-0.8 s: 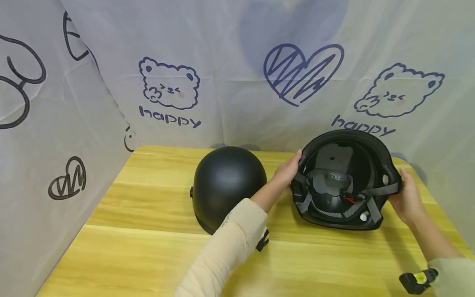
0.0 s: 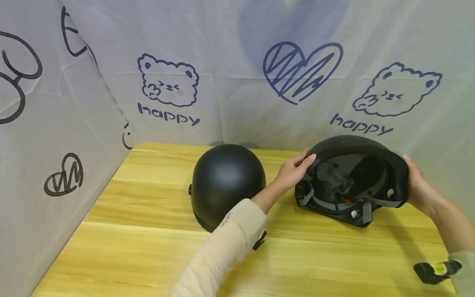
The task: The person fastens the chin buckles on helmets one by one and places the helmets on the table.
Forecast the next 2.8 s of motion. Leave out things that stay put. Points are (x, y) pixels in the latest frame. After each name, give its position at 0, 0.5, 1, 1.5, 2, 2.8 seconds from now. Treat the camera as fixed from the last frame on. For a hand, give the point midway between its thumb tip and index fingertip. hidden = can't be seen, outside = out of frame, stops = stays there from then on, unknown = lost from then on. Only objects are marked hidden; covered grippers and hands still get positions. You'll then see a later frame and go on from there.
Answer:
black helmet: (352, 180) (355, 178) (348, 201) (344, 211) (342, 205) (341, 200)
left hand: (306, 151) (310, 158) (306, 189) (306, 205) (307, 200) (306, 196)

